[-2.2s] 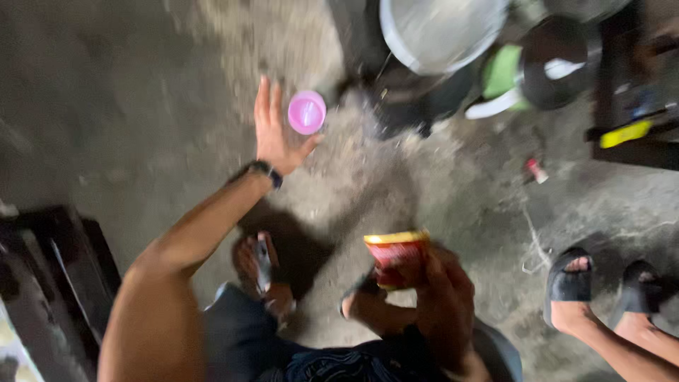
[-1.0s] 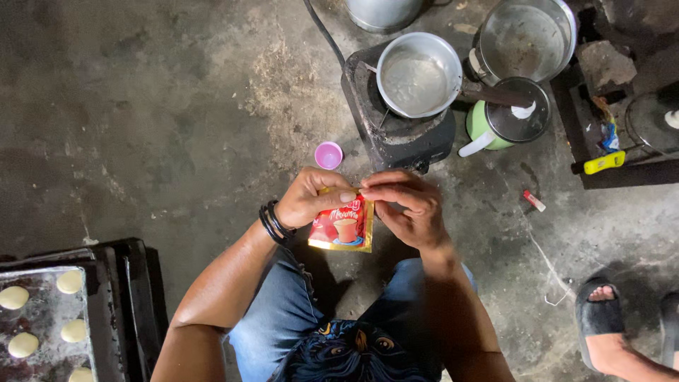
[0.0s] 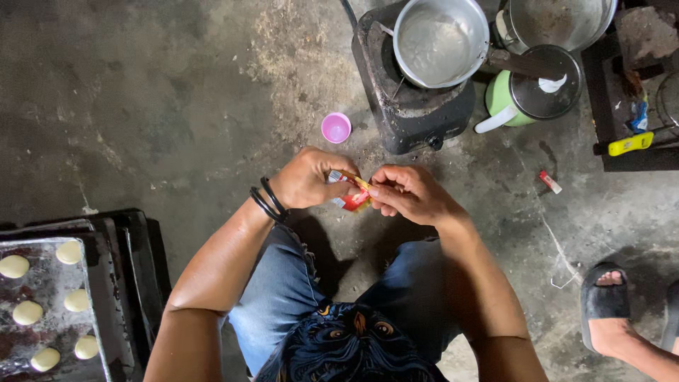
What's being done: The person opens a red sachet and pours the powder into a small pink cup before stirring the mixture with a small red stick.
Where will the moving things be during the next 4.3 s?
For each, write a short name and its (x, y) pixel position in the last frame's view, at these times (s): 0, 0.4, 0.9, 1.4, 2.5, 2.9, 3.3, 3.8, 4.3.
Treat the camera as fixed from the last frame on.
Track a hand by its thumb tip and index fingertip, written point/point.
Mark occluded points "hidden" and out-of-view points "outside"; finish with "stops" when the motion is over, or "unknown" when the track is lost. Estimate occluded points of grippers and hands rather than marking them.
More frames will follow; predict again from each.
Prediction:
red and gold sachet: (353, 193) (368, 195) (365, 201) (375, 193) (375, 200) (360, 166) (363, 141) (372, 147) (389, 139)
left hand: (352, 192)/(358, 183) (361, 196)/(361, 190) (367, 193)/(368, 192) (366, 195)/(375, 189) (373, 193)/(378, 187) (359, 155)/(361, 153) (336, 126)/(342, 130) (356, 149)/(355, 141) (355, 145)/(356, 139)
right hand: (371, 189)/(372, 196) (377, 193)/(380, 196) (380, 190)/(387, 193) (389, 180)/(392, 190) (387, 174)/(392, 180) (455, 139)/(450, 147) (409, 146)/(425, 145) (386, 156)/(383, 149) (392, 150)/(396, 139)

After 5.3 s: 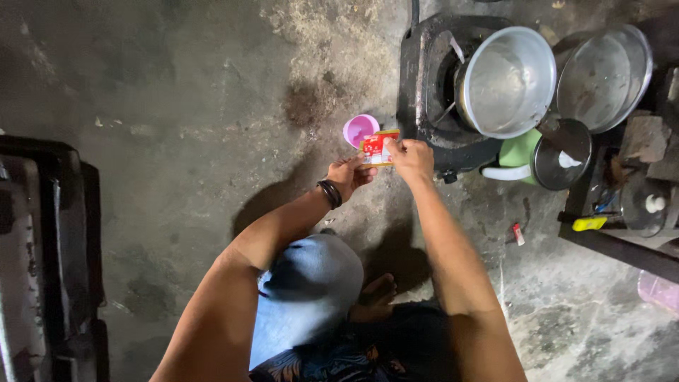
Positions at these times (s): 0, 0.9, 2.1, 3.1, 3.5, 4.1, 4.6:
red and gold sachet: (379, 149) (373, 143) (377, 142) (376, 133) stops
left hand: (361, 155)/(366, 159) (360, 148)/(366, 152) (365, 148)/(369, 151) (367, 144)/(375, 142) stops
right hand: (387, 140)/(398, 153) (376, 139)/(389, 143) (378, 134)/(387, 135) (372, 128)/(384, 125) (376, 122)/(388, 123) stops

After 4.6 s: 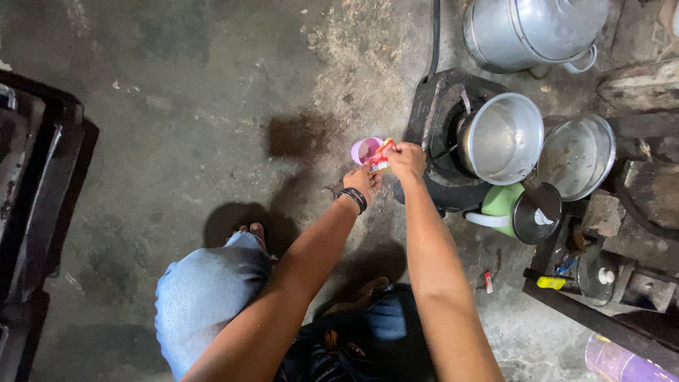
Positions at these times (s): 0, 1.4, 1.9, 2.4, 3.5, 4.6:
left hand: (367, 163)/(371, 167) (365, 161)/(371, 167) (365, 162)/(370, 168) (365, 162)/(371, 167) (367, 159)/(375, 165) (357, 153)/(364, 156)

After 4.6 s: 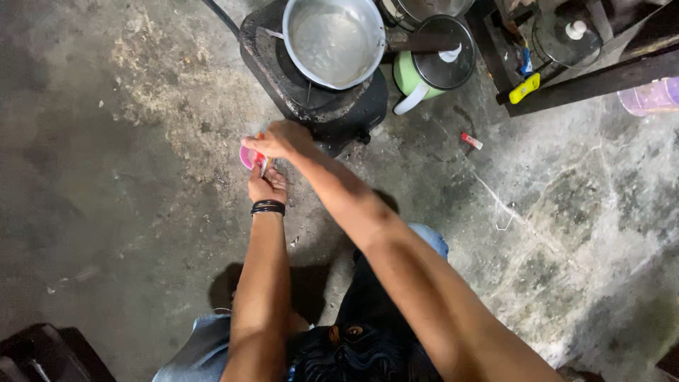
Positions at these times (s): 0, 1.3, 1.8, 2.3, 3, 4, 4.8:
red and gold sachet: (261, 157) (306, 90) (277, 195) (231, 288) (263, 256) (148, 199) (80, 214)
aluminium saucepan with dark handle: (333, 38) (333, 38) (333, 38) (333, 38) (326, 43) (329, 45) (299, 81)
left hand: (254, 162)/(261, 160) (279, 112)/(290, 110) (261, 172)/(254, 170) (221, 262)/(223, 250) (255, 230)/(250, 227) (98, 198)/(106, 204) (16, 216)/(29, 224)
right hand: (250, 143)/(271, 147) (325, 102)/(315, 93) (277, 157)/(279, 149) (311, 144)/(305, 135) (406, 72)/(408, 24) (377, 124)/(386, 115) (355, 153)/(364, 141)

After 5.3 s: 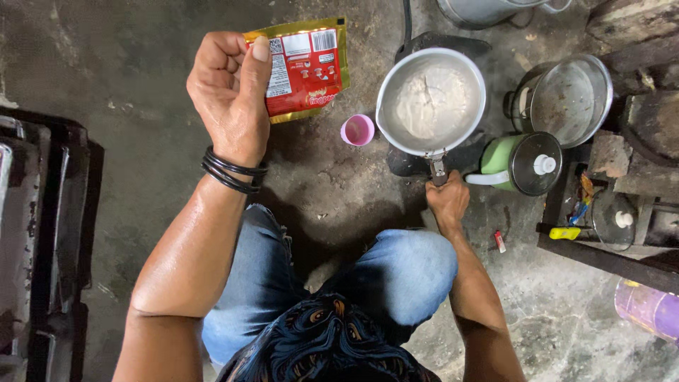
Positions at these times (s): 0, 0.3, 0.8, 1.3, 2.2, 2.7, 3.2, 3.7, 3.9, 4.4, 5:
red and gold sachet: (298, 70) (299, 73) (302, 74) (297, 70) (307, 71) (312, 72) (321, 76) (333, 73) (342, 71) (345, 71) (339, 70)
aluminium saucepan with dark handle: (431, 102) (422, 103) (417, 104) (414, 102) (412, 101) (409, 105) (424, 103) (500, 95) (510, 92) (475, 81) (471, 85)
left hand: (260, 44)/(253, 53) (260, 48)/(255, 55) (262, 47)/(255, 54) (260, 45)/(255, 52) (268, 44)/(265, 51) (275, 44)/(272, 51) (288, 48)/(284, 54) (302, 47)/(300, 54) (312, 45)/(306, 52) (322, 49)/(318, 53) (324, 53)/(319, 56)
right hand: (432, 182)/(444, 182) (431, 181)/(443, 181) (425, 180)/(439, 179) (425, 179)/(440, 179) (427, 178)/(437, 180) (422, 180)/(436, 180) (421, 181)/(431, 180) (467, 175)/(472, 176) (474, 168)/(479, 169) (456, 158)/(466, 161) (490, 144)/(504, 133)

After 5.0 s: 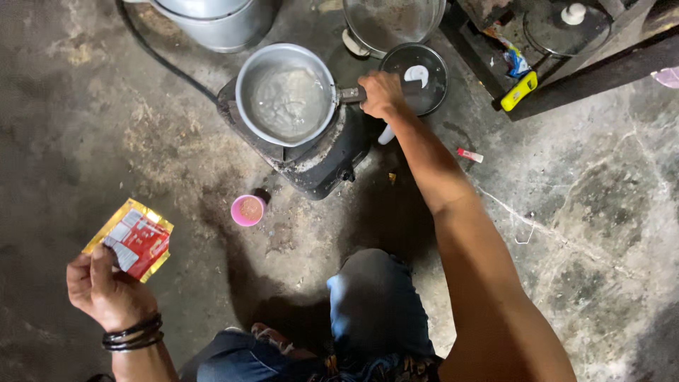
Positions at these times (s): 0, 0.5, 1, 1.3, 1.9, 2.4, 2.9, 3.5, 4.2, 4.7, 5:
red and gold sachet: (132, 242) (146, 229) (229, 220) (270, 239) (309, 303) (310, 303) (319, 306) (315, 314) (320, 312) (329, 317) (322, 310)
aluminium saucepan with dark handle: (285, 94) (290, 92) (264, 112) (264, 112) hidden hidden hidden hidden hidden hidden hidden
left hand: (101, 253)/(99, 258) (114, 235)/(115, 245) (195, 219)/(196, 217) (235, 227)/(238, 227) (303, 286)/(302, 282) (294, 292)/(296, 284) (313, 293)/(313, 291) (311, 301)/(317, 291) (304, 308)/(304, 298) (312, 317)/(310, 318) (321, 288)/(319, 290)
right hand: (361, 106)/(363, 85) (366, 97)/(365, 73) (339, 155)/(333, 136) (299, 210)/(299, 202) (334, 290)/(337, 288) (336, 286)/(331, 285) (333, 292)/(338, 288) (332, 295)/(334, 289) (342, 298)/(332, 294) (340, 299)/(339, 296) (338, 295)/(340, 288)

